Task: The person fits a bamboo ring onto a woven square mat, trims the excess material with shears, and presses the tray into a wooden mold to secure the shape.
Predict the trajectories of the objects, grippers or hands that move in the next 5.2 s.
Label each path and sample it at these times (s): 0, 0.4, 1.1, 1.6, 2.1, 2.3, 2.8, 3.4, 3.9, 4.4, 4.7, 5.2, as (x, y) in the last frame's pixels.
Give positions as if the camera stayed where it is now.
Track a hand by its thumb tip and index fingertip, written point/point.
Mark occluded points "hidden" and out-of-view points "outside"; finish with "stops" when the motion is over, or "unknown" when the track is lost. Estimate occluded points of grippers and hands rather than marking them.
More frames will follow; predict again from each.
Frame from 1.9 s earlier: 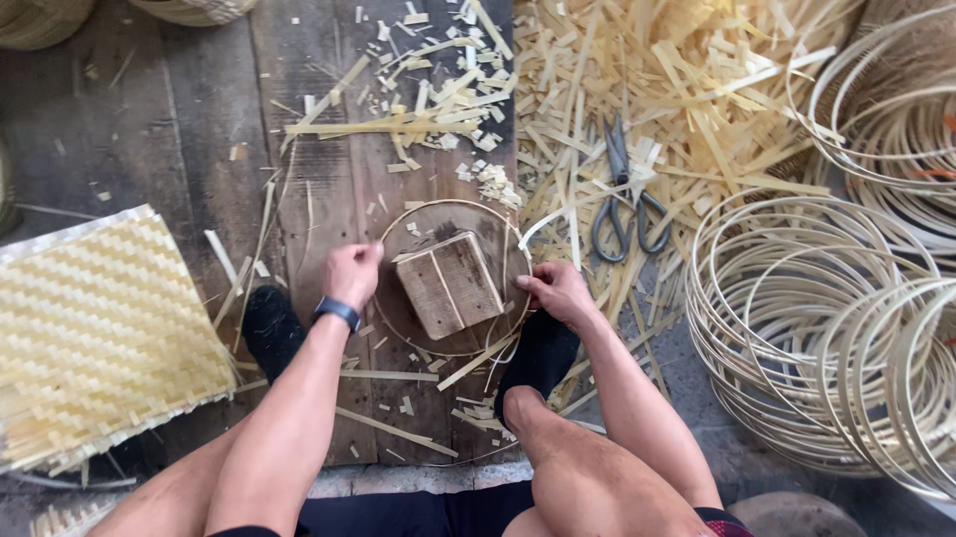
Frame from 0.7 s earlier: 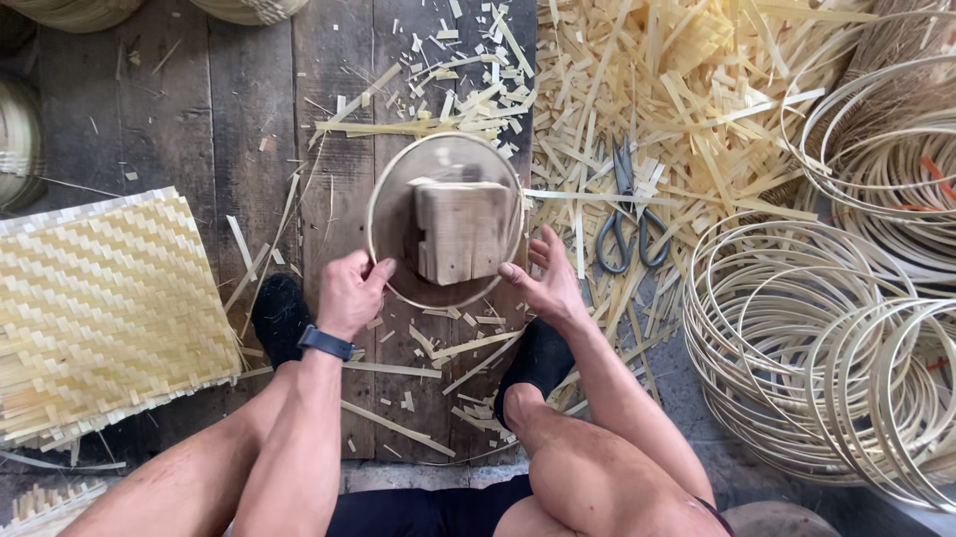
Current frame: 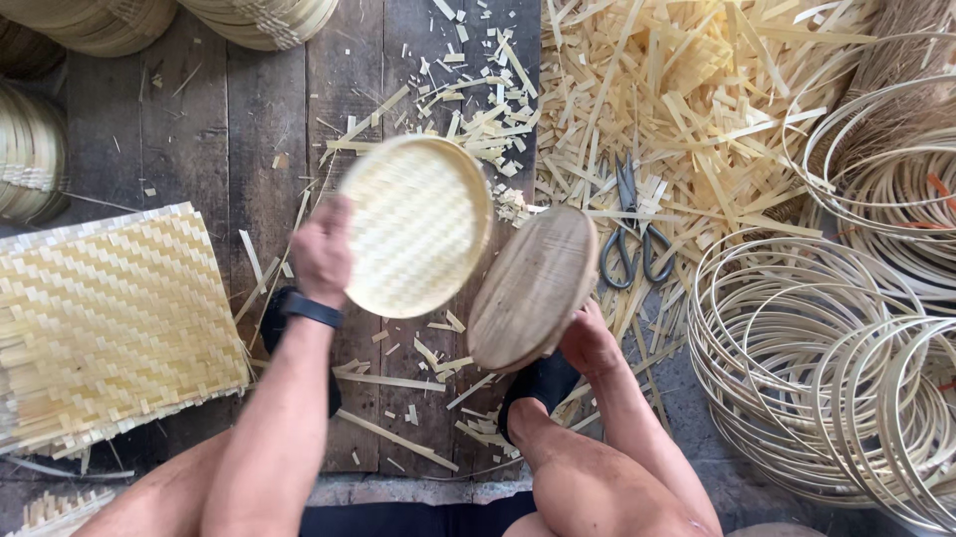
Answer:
round woven bamboo tray: (414, 225) (372, 209) (456, 243) outside outside outside outside hidden hidden hidden hidden hidden
round wooden mold with block handle: (532, 289) (490, 254) (461, 249) (461, 249) (461, 249) (461, 249) (461, 249) (461, 249) (461, 249) hidden hidden hidden
square woven bamboo mat: (111, 325) (111, 325) (111, 325) (111, 325) (111, 325) (111, 325) (111, 325) (107, 311) (155, 245) (425, 232) (440, 244) (439, 234)
square woven bamboo mat: hidden hidden hidden hidden hidden hidden hidden hidden (239, 239) (220, 242) stops
left hand: (333, 204)/(356, 209) (262, 168)/(289, 173) (533, 306)/(520, 262) (348, 107)/(348, 113) outside outside (240, 178)/(154, 130) (173, 273)/(165, 269) (181, 219)/(184, 233) (425, 334)/(428, 327) (398, 292)/(388, 287) (366, 259)/(352, 254)
right hand: (570, 310)/(547, 277) (537, 266)/(504, 259) (556, 307)/(548, 302) (557, 304)/(551, 299) (562, 303)/(558, 298) (559, 301)/(556, 296) (548, 285)/(536, 308) (495, 325)/(487, 337) (508, 315)/(498, 329) (559, 258)/(528, 260) (515, 264)/(519, 260) (517, 268)/(522, 266)

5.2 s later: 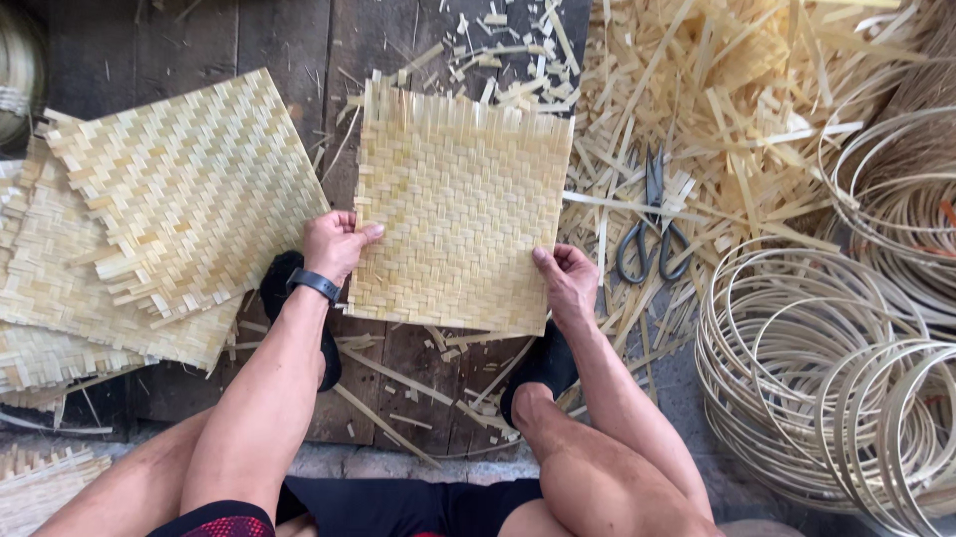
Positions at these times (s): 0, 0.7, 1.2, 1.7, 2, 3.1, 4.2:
square woven bamboo mat: (459, 209) (456, 189) (458, 170) (468, 218) stops
thin bamboo ring: hidden hidden outside (787, 275) (605, 221) (495, 195) (542, 362)
left hand: (380, 227)/(365, 220) (453, 298)/(478, 241) (453, 281)/(475, 226) (538, 197)/(551, 140) (450, 146)/(471, 174) (363, 159)/(385, 184) (454, 186)/(458, 264)
right hand: (538, 251)/(541, 249) (649, 259)/(665, 252) outside outside (808, 162)/(744, 190) (639, 214)/(602, 219) (484, 268)/(474, 257)

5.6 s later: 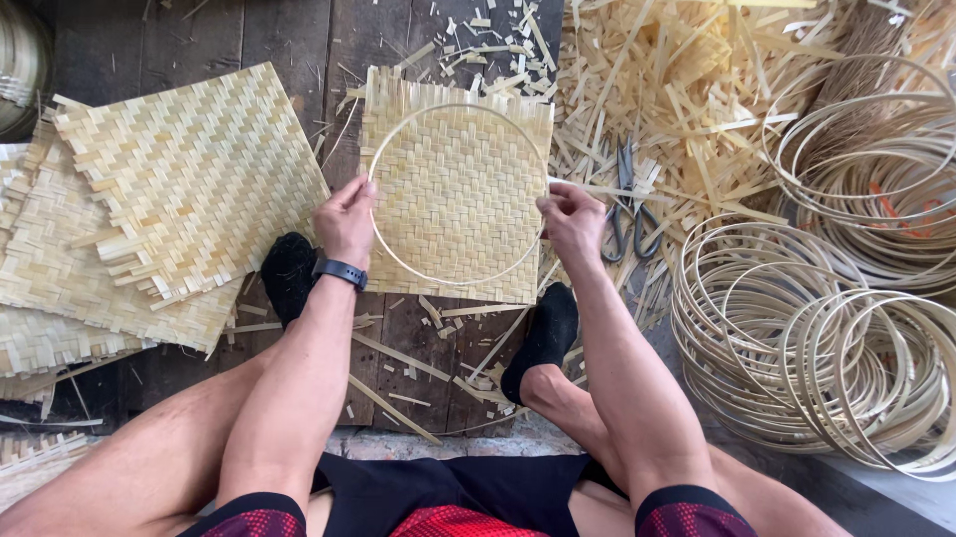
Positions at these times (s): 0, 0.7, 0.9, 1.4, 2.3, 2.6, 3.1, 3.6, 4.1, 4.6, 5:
square woven bamboo mat: (456, 189) (456, 189) (456, 189) (456, 189) (455, 169) (451, 172) (449, 171) (450, 193) (446, 202) (450, 222) (441, 225)
thin bamboo ring: (457, 194) (450, 205) (454, 206) (454, 204) (460, 201) (453, 201) (450, 202) (447, 212) (442, 216) (449, 229) (441, 227)
left hand: (373, 184)/(366, 172) (374, 198)/(370, 196) (375, 201)/(369, 196) (378, 199)/(371, 195) (452, 124)/(453, 120) (452, 117)/(447, 118) (448, 120)/(450, 117) (458, 121)/(453, 130) (450, 121)/(445, 134) (393, 151)/(386, 190) (382, 158)/(384, 191)
right hand: (539, 202)/(550, 187) (532, 206)/(539, 200) (531, 206)/(539, 201) (534, 207)/(539, 200) (443, 272)/(423, 216) (416, 286)/(424, 215) (418, 244)/(419, 209) (495, 116)/(495, 121) (515, 128)/(514, 151) (417, 129)/(431, 155) (452, 115)/(454, 106)

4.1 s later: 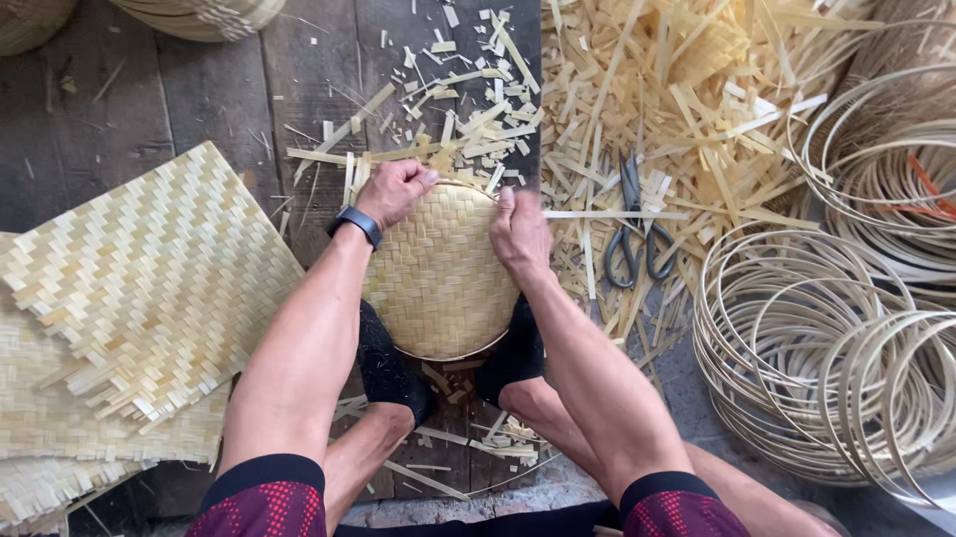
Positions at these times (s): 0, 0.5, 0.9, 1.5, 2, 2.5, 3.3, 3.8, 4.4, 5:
square woven bamboo mat: (439, 265) (448, 281) (439, 283) (445, 247) (457, 239) (459, 262) (453, 267) (452, 265) (457, 266) (460, 270)
thin bamboo ring: (439, 270) (448, 281) (440, 282) (445, 247) (457, 239) (461, 266) (457, 269) (452, 265) (457, 266) (460, 270)
dark metal shears: (635, 224) (635, 224) (635, 224) (635, 224) (635, 224) (635, 224) (609, 220) (602, 299) (564, 262) (549, 244)
left hand: (433, 172)/(430, 184) (375, 212)/(376, 248) (365, 216)/(374, 245) (338, 262)/(332, 275) (345, 215)/(360, 222) (375, 224)/(397, 221) (475, 333)/(500, 237) (500, 304)/(442, 218) (505, 297)/(448, 224) (490, 320)/(478, 229)
right hand: (505, 179)/(508, 195) (396, 192)/(417, 211) (429, 186)/(432, 169) (606, 327)/(607, 319) (568, 248)/(571, 252) (558, 250)/(555, 240) (608, 261)/(636, 238) (589, 325)/(609, 313) (566, 279)/(597, 263) (560, 260)/(583, 236)

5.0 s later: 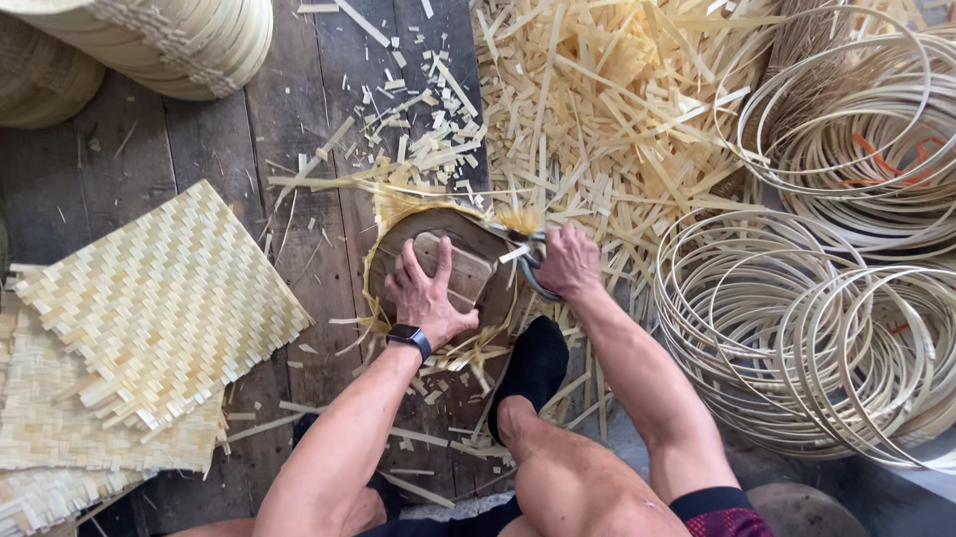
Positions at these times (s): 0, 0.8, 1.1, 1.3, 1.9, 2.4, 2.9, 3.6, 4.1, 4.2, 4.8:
round wooden mold with block handle: (442, 279) (442, 289) (437, 286) (436, 284) (433, 294) (435, 299) (422, 300) (417, 299) stops
square woven bamboo mat: (442, 279) (441, 290) (436, 287) (435, 285) (433, 294) (434, 300) (423, 301) (417, 300) stops
thin bamboo ring: (442, 279) (441, 290) (436, 287) (435, 285) (433, 294) (434, 300) (423, 301) (417, 300) stops
dark metal shears: (526, 248) (514, 234) (528, 248) (505, 236) (508, 251) (503, 245) (501, 251) (507, 252) (505, 251) (501, 253) (495, 246)
left hand: (473, 321)/(447, 237) (445, 343)/(473, 260) (482, 306)/(416, 240) (479, 315)/(418, 242) (459, 343)/(445, 250) (449, 353)/(458, 260) (470, 302)/(395, 254) (456, 334)/(421, 250) (461, 319)/(394, 245) (466, 299)/(381, 251) (459, 306)/(417, 250)
right hand: (536, 260)/(556, 236) (537, 244)/(546, 223) (552, 247)/(561, 229) (535, 246)/(546, 236) (526, 263)/(550, 240) (520, 257)/(540, 231) (512, 264)/(539, 239) (531, 259)/(545, 249) (519, 259)/(539, 248) (515, 268)/(539, 244) (512, 257)/(534, 242)

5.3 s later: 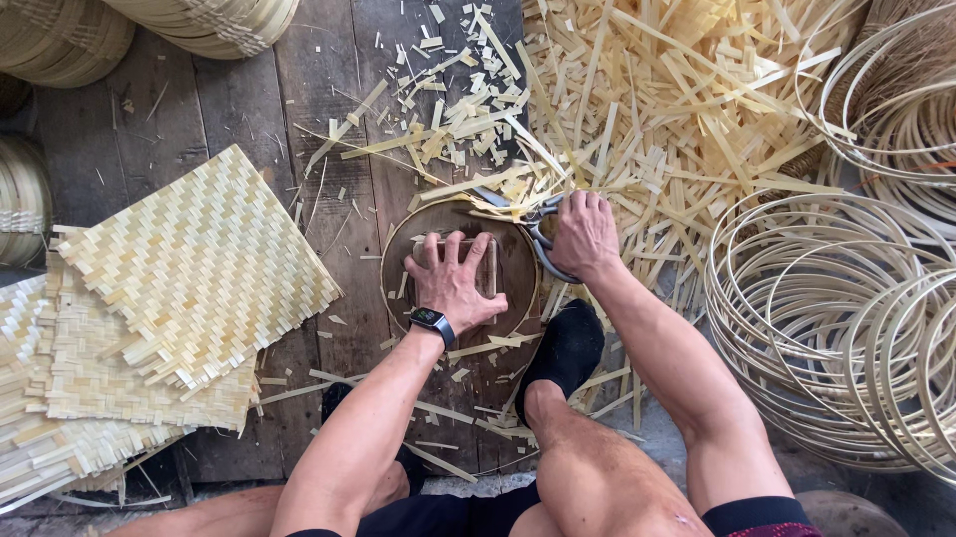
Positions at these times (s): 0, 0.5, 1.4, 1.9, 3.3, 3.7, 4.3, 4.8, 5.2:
round wooden mold with block handle: (460, 272) (459, 275) (460, 286) (457, 285) (470, 272) (468, 247) (454, 238) (493, 217) (549, 255)
square woven bamboo mat: (460, 272) (459, 275) (460, 286) (457, 285) (470, 274) (469, 250) (449, 241) (480, 196) (388, 212)
thin bamboo ring: (460, 272) (459, 275) (460, 286) (457, 285) (470, 274) (469, 250) (449, 241) (480, 196) (388, 212)
dark metal shears: (529, 219) (532, 227) (528, 230) (640, 163) (623, 190) stops
left hand: (499, 305)/(482, 236) (484, 324)/(498, 260) (488, 330)/(502, 309) (446, 206)/(435, 206) (388, 279)/(397, 275) (429, 301)/(435, 299) (416, 287)/(409, 288) (436, 257)/(439, 214) (308, 222)/(345, 229)
right hand: (559, 229)/(577, 199) (553, 240)/(577, 215) (550, 251)/(565, 192) (612, 224)/(637, 200) (541, 290)/(535, 293) (526, 278)/(523, 290) (503, 282)/(538, 235) (502, 235)/(506, 219) (603, 269)/(563, 248)

